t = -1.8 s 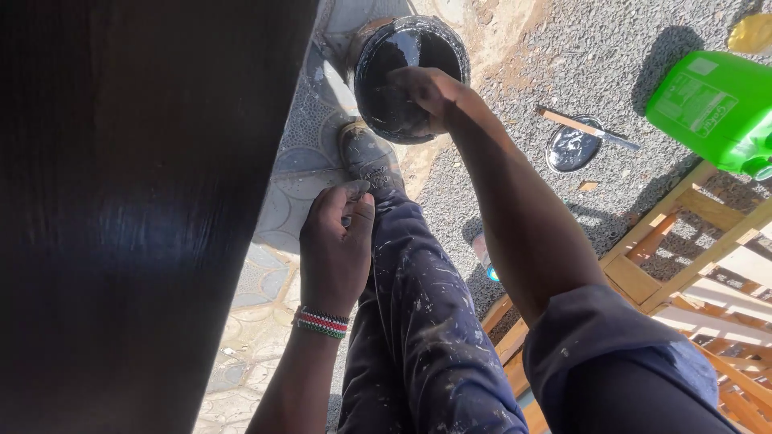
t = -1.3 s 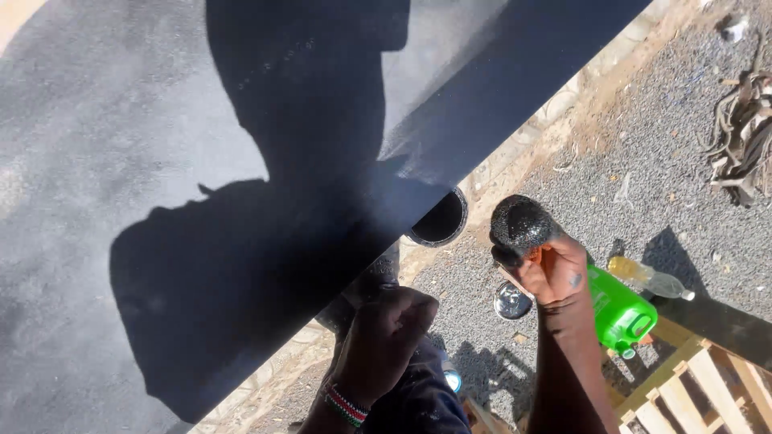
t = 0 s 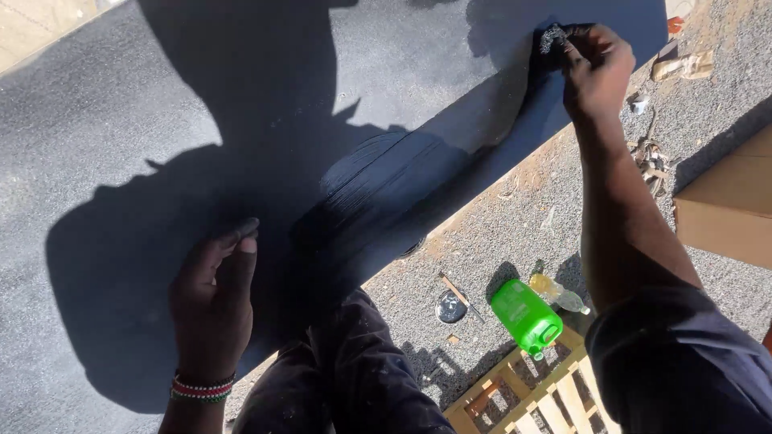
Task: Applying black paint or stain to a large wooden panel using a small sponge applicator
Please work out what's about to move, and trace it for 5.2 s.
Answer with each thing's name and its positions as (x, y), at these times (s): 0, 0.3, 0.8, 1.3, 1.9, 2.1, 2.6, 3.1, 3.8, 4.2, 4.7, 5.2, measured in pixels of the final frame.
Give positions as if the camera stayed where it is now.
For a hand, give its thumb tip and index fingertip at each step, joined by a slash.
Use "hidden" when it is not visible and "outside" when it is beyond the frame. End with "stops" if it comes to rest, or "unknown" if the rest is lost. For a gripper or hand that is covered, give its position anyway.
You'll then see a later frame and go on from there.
paint-soaked sponge applicator: (556, 43) (383, 168) (544, 46) (291, 239) (241, 255) (347, 148) (291, 181) (389, 306) (383, 229) (379, 232) stops
left hand: (249, 243)/(253, 228) (205, 193)/(215, 183) (214, 183)/(224, 173) (216, 159)/(228, 147) (205, 150)/(215, 139) (188, 154)/(197, 145) (138, 215)/(158, 202) (287, 358)/(302, 342) (406, 266)/(392, 246) (391, 258)/(377, 242) (380, 256)/(367, 245) (379, 259)/(365, 247)
right hand: (559, 38)/(568, 55) (384, 185)/(401, 186) (549, 50)/(573, 64) (276, 255)/(287, 253) (221, 276)/(235, 280) (350, 162)/(359, 158) (288, 202)/(300, 206) (400, 327)/(401, 290) (378, 229)/(378, 228) (378, 226)/(379, 230) (379, 229)/(369, 233) (374, 228)/(371, 235)

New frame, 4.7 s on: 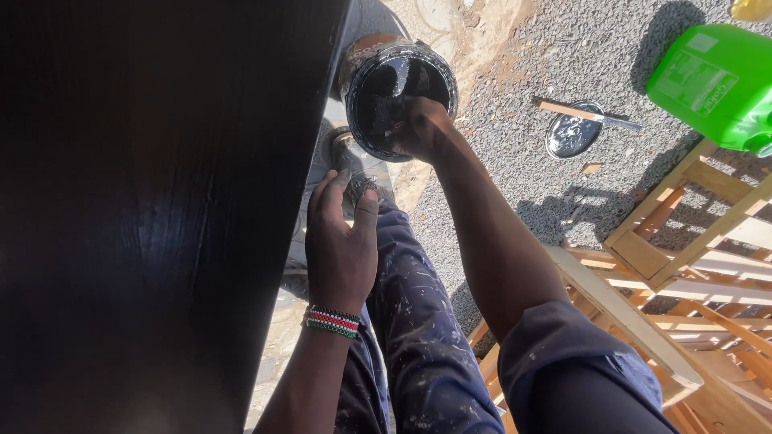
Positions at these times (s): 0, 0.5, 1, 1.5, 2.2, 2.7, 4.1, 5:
paint-soaked sponge applicator: (388, 121) (386, 116) (572, 167) outside outside hidden outside hidden
left hand: (370, 193)/(351, 174) (368, 203)/(347, 182) (403, 373)/(425, 321) outside outside outside unknown
right hand: (391, 102)/(381, 115) (380, 107)/(384, 118) (629, 140)/(538, 151) outside outside unknown

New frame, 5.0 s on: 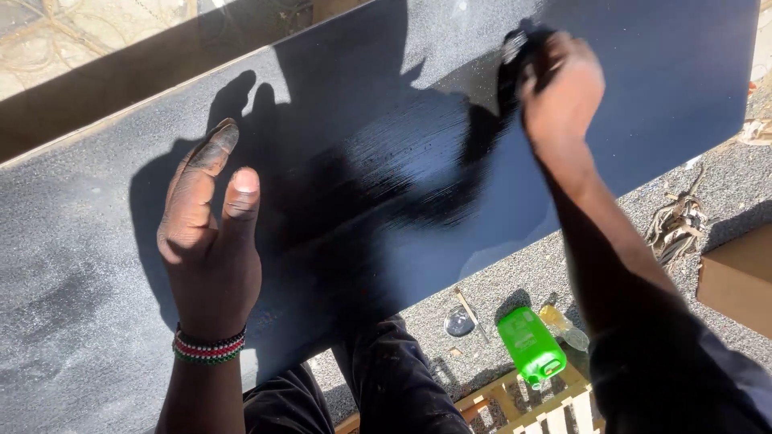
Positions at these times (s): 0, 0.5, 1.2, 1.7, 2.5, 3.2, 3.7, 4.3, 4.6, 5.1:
paint-soaked sponge applicator: (523, 51) (476, 180) (438, 285) (414, 243) (416, 248) (480, 289) (427, 116) (434, 34) (494, 35) (478, 10)
left hand: (245, 178)/(230, 138) (254, 328)/(251, 260) (435, 356)/(432, 331) (441, 290)/(428, 264) (426, 278)/(413, 258) (466, 323)/(464, 322) (247, 231)/(264, 215) (189, 211)/(195, 184) (210, 89)/(188, 61) (113, 2)/(177, 44)
right hand: (536, 65)/(542, 54) (215, 259)/(218, 237) (438, 291)/(441, 278) (418, 242)/(415, 240) (415, 249)/(408, 248) (492, 288)/(471, 281) (415, 127)/(417, 102) (437, 45)/(446, 45) (496, 52)/(503, 44) (469, 34)/(469, 16)

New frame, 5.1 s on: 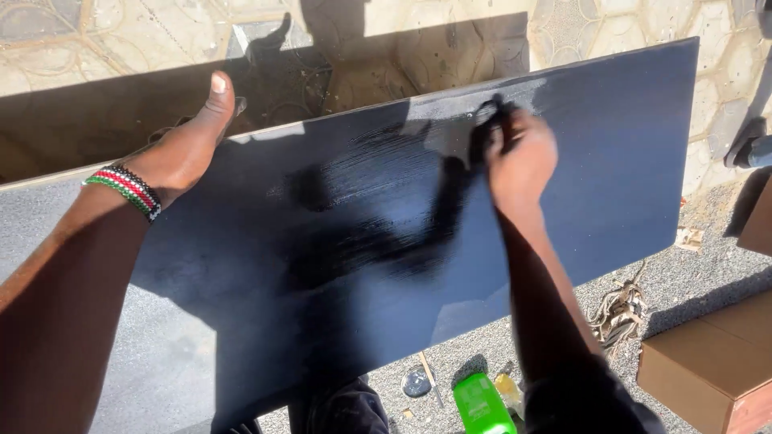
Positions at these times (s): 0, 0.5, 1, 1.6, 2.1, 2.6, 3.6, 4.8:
paint-soaked sponge applicator: (491, 117) (525, 82) (536, 72) (472, 85) (252, 129) (225, 346) (403, 355) (381, 363)
open can of black paint: (409, 310) (409, 310) (409, 310) (409, 310) (409, 310) (409, 310) (409, 310) (359, 324)
left hand: (217, 75)/(235, 99) (227, 80)/(247, 115) (234, 92)/(237, 100) (240, 101)/(233, 99) outside/(29, 119) outside/(200, 406) (362, 319)/(349, 312) (331, 354)/(328, 325)
right hand: (482, 134)/(482, 119) (507, 104)/(511, 101) (528, 90)/(522, 73) (472, 101)/(470, 97) (247, 127)/(254, 124) (240, 365)/(226, 356) (409, 360)/(409, 354) (384, 374)/(387, 364)

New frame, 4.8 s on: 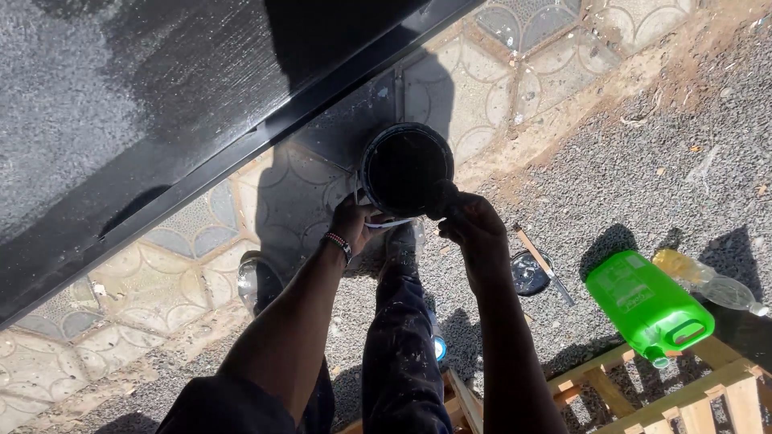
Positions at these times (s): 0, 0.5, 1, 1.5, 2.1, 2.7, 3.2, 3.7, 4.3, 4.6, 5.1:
paint-soaked sponge applicator: (443, 200) (352, 270) (331, 227) (355, 213) (362, 211) (355, 238) (346, 228) (334, 270) (266, 258) (94, 235) (26, 287)
open can of black paint: (407, 170) (319, 236) (289, 246) stops
left hand: (375, 217)/(369, 188) (295, 273)/(294, 249) (304, 311)/(296, 282) (293, 318)/(287, 282) (301, 315)/(296, 286) (297, 310)/(294, 286) (293, 305)/(291, 286) (261, 312)/(274, 298) (11, 419)/(10, 397) outside outside
right hand: (451, 214)/(453, 201) (357, 274)/(366, 267) (326, 244)/(335, 230) (352, 213)/(356, 215) (358, 216)/(364, 215) (360, 255)/(359, 232) (355, 246)/(342, 215) (332, 289)/(328, 246) (268, 283)/(283, 223) (100, 256)/(108, 237) (31, 307)/(49, 291)

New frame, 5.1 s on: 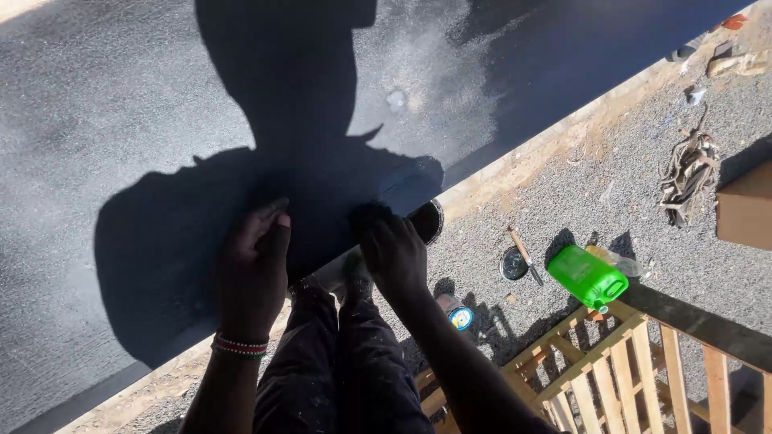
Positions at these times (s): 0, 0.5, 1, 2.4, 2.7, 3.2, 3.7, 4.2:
paint-soaked sponge applicator: (370, 222) (301, 275) (330, 236) (498, 78) (316, 173) (290, 188) (422, 239) (408, 220)
left hand: (287, 222)/(286, 211) (305, 182)/(305, 173) (305, 151)/(264, 138) (311, 104)/(263, 144) (315, 78)/(276, 140) (268, 100)/(264, 130) (417, 288)/(411, 273) (410, 273)/(400, 248)
right hand: (375, 233)/(385, 224) (300, 283)/(306, 273) (346, 234)/(353, 217) (483, 103)/(492, 90) (322, 187)/(317, 175) (301, 207)/(305, 202) (421, 243)/(415, 232) (404, 225)/(406, 218)

